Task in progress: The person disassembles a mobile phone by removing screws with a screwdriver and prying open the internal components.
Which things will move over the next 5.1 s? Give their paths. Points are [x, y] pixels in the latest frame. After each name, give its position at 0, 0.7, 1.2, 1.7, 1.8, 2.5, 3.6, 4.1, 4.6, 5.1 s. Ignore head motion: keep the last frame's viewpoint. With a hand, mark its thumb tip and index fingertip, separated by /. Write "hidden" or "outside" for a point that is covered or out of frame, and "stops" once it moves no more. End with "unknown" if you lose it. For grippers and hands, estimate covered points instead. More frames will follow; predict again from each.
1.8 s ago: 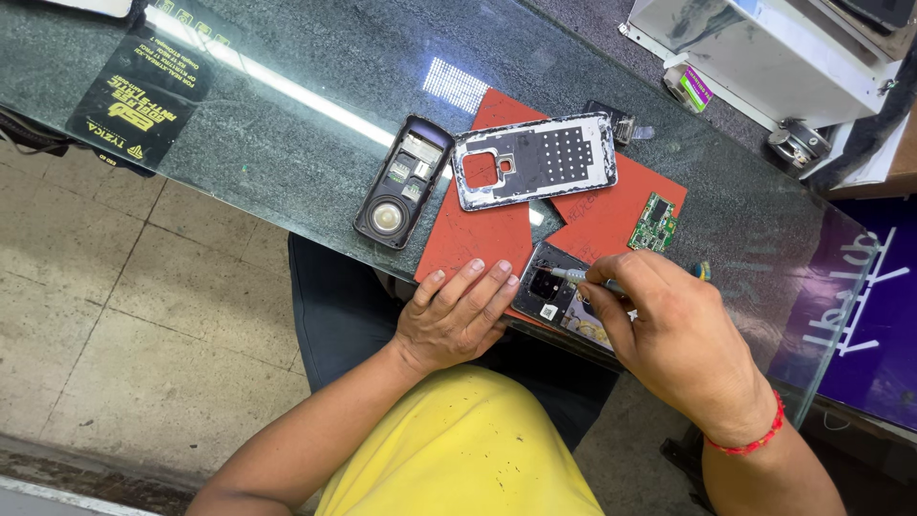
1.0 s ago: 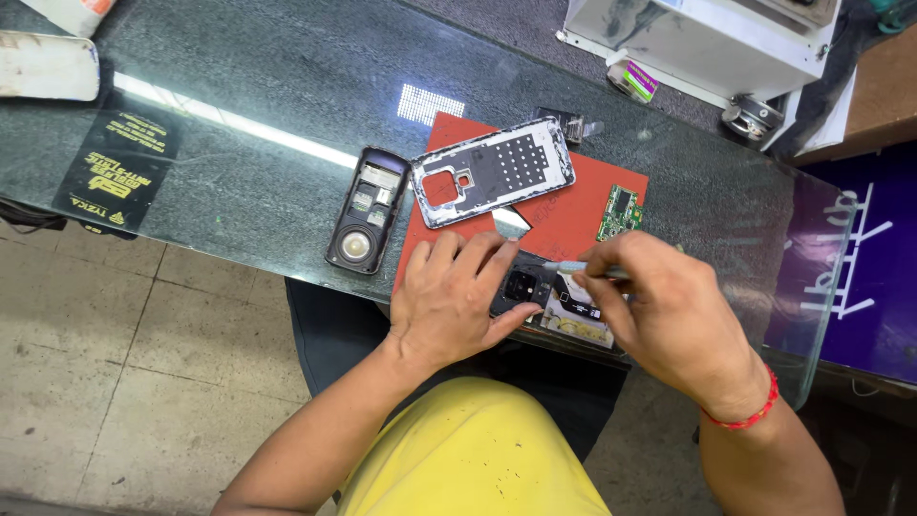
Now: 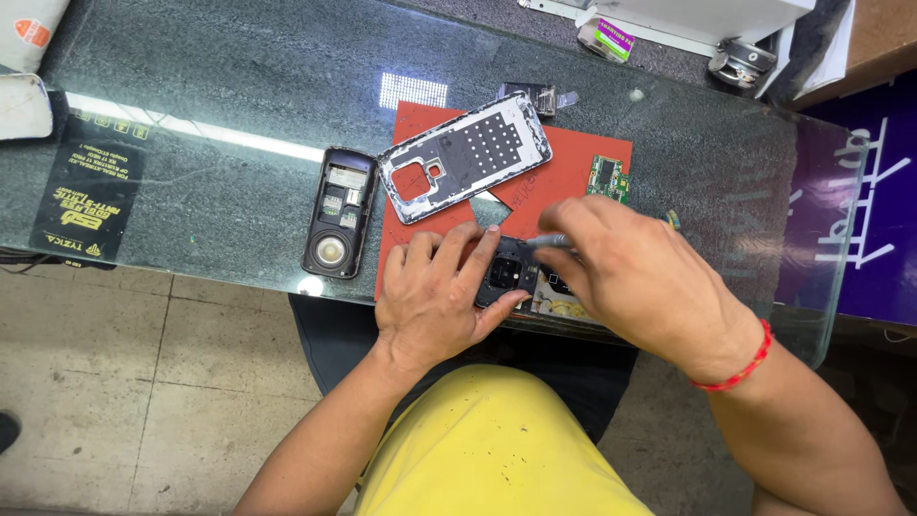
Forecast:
light blue precision screwdriver: [553, 241] [573, 276] [564, 276] [553, 276] [567, 278] [571, 253] hidden hidden hidden hidden
left hand: [521, 295]/[491, 228] [518, 299]/[488, 229] [520, 300]/[491, 230] [519, 300]/[491, 230] [518, 299]/[490, 229] [517, 300]/[490, 230] [532, 279]/[519, 230] [540, 281]/[525, 232] stops
right hand: [546, 261]/[556, 228] [581, 289]/[592, 274] [572, 290]/[585, 276] [561, 294]/[571, 279] [561, 295]/[576, 268] [580, 265]/[596, 249] [569, 262]/[570, 243] [579, 259]/[569, 243] [578, 262]/[561, 244] [577, 266]/[571, 247]

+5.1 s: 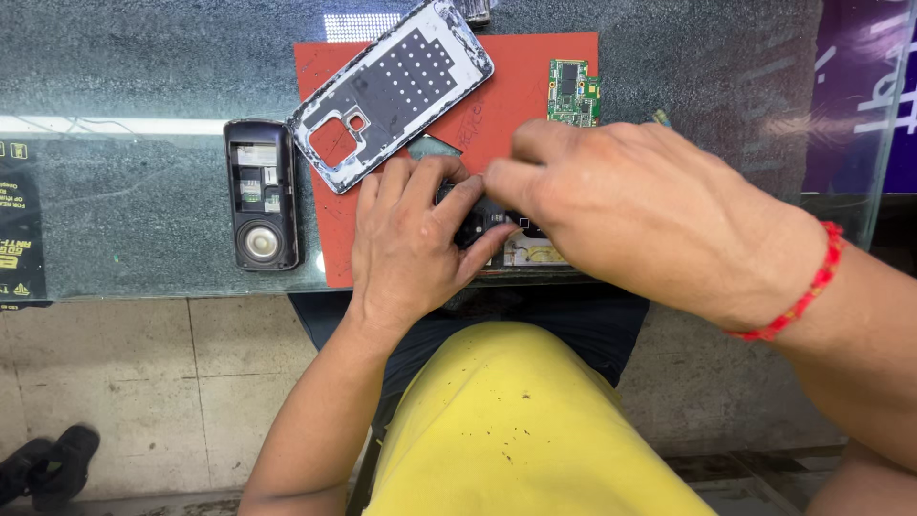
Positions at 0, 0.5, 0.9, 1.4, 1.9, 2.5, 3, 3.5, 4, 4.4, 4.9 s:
light blue precision screwdriver: hidden hidden hidden [510, 197] [502, 196] hidden hidden hidden [500, 202] [496, 214] [535, 187]
left hand: [510, 231]/[481, 179] [510, 228]/[478, 179] [508, 235]/[486, 178] [510, 233]/[482, 180] [509, 236]/[482, 183] [507, 238]/[482, 182] [509, 237]/[480, 181] [503, 236]/[478, 183] [500, 242]/[477, 194] [503, 244]/[477, 193] [502, 221]/[496, 162]
right hand: [538, 209]/[526, 186] [529, 211]/[504, 187] [525, 203]/[525, 180] [537, 197]/[535, 180] [533, 203]/[523, 180] [524, 204]/[534, 179] [515, 196]/[528, 174] [531, 214]/[535, 190] [516, 215]/[536, 190] [533, 231]/[510, 204] [510, 210]/[553, 171]

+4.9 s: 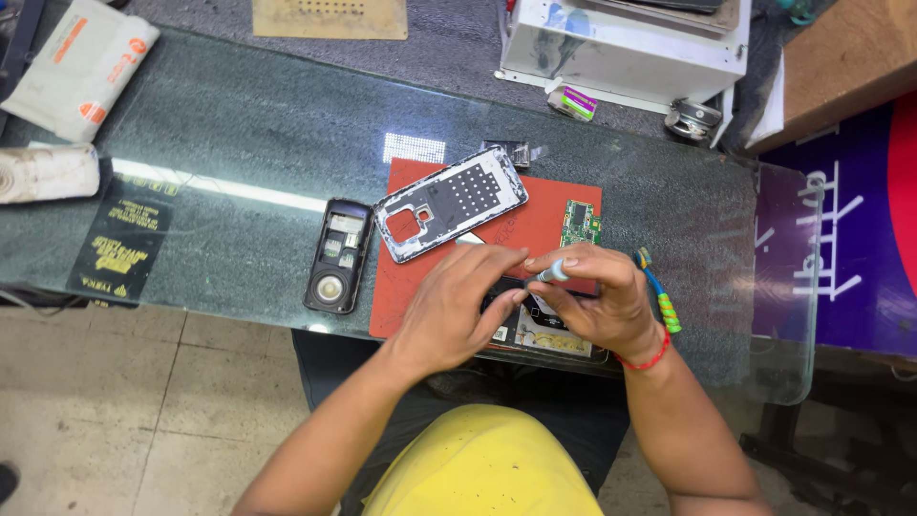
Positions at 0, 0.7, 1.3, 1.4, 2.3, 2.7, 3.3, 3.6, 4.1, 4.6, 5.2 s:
light blue precision screwdriver: [550, 274] [558, 276] [545, 270] [545, 270] [543, 274] [543, 281] [523, 276] [519, 271] [520, 259] [521, 283] [517, 268]
left hand: [520, 299]/[521, 255] [534, 295]/[540, 263] [495, 323]/[474, 287] [497, 326]/[475, 288] [502, 328]/[475, 293] [502, 330]/[475, 293] [501, 320]/[495, 274] [519, 292]/[520, 262] [517, 285]/[518, 250] [521, 295]/[524, 263] [526, 290]/[520, 270]
right hand: [529, 289]/[565, 262] [536, 278]/[573, 274] [528, 287]/[561, 263] [531, 287]/[561, 263] [524, 291]/[558, 271] [522, 295]/[556, 275] [524, 297]/[535, 277] [538, 285]/[526, 265] [541, 268]/[527, 257] [536, 275]/[526, 276] [542, 271]/[529, 259]

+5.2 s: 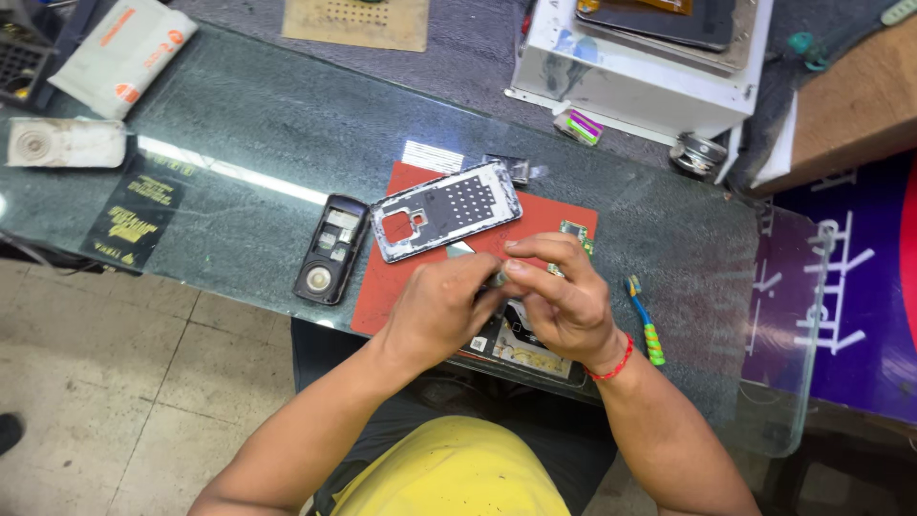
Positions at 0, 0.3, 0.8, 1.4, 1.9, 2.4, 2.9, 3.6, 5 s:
light blue precision screwdriver: [500, 275] [509, 270] [503, 272] [497, 282] [467, 280] [464, 282] [467, 280] [483, 324] hidden
left hand: [508, 299]/[504, 278] [475, 313]/[457, 271] [476, 309]/[455, 278] [474, 311]/[452, 277] [473, 314]/[455, 278] [476, 318]/[457, 278] [483, 328]/[457, 278] [476, 352]/[450, 297] [409, 464]/[394, 481]
right hand: [525, 282]/[509, 265] [492, 286]/[525, 252] [502, 285]/[516, 276] [501, 295]/[506, 278] [482, 294]/[477, 279] [478, 288]/[472, 274] [471, 288]/[470, 267] [491, 339]/[497, 324] [481, 365]/[485, 336]

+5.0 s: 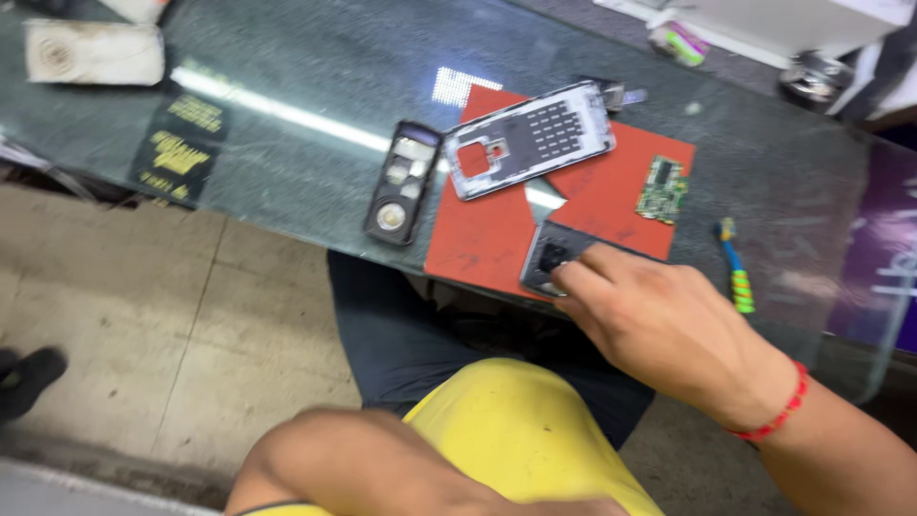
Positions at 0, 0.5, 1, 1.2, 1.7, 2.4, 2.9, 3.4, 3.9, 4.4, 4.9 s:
light blue precision screwdriver: hidden [547, 288] [554, 289] [559, 289] [567, 289] [575, 292] [586, 294] [569, 295] [592, 298] [615, 301] [624, 310]
left hand: [506, 421]/[487, 436] [524, 421]/[497, 424] [520, 303]/[523, 249] [525, 298]/[524, 246] [527, 298]/[514, 241] [523, 302]/[530, 235] stops
right hand: [566, 314]/[569, 283] [586, 319]/[559, 302] [564, 321]/[556, 304] [571, 319]/[550, 298] [573, 321]/[555, 304] [583, 320]/[556, 299] [599, 322]/[607, 304] [579, 327]/[580, 300] [580, 321]/[581, 307] [628, 328]/[638, 308] [633, 332]/[645, 317]

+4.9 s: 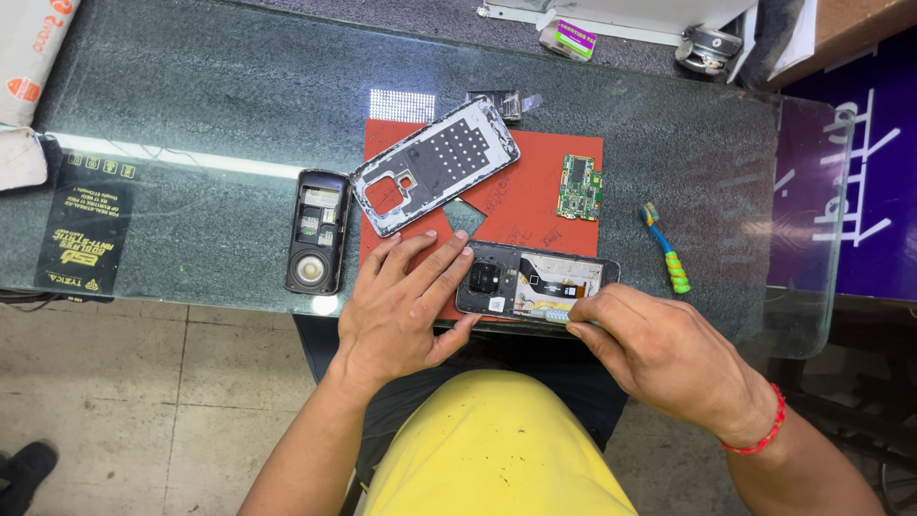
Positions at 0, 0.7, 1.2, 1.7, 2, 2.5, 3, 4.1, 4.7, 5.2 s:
light blue precision screwdriver: [562, 315] [541, 308] [521, 310] [567, 300] [588, 261] [563, 281] [543, 267] [574, 266] [673, 272] [635, 283]
opened black smartphone body: [537, 285] [545, 283] [535, 282] [531, 272] [530, 276] [532, 278] [545, 284] [530, 276] [506, 272] [495, 276]
left hand: [471, 316]/[465, 252] [476, 314]/[472, 248] [506, 319]/[482, 250] [503, 316]/[474, 250] [504, 315]/[475, 252] [506, 320]/[477, 256] [532, 286]/[536, 257] [516, 326]/[484, 235] [463, 325]/[454, 242] [536, 343]/[532, 293]
right hand: [574, 337]/[583, 320] [560, 339]/[525, 315] [507, 323]/[542, 301] [551, 314]/[596, 302] [564, 268]/[618, 255] [539, 290]/[589, 283] [527, 330]/[554, 274] [548, 279]/[607, 262] [645, 272]/[726, 269] [604, 287]/[674, 288]

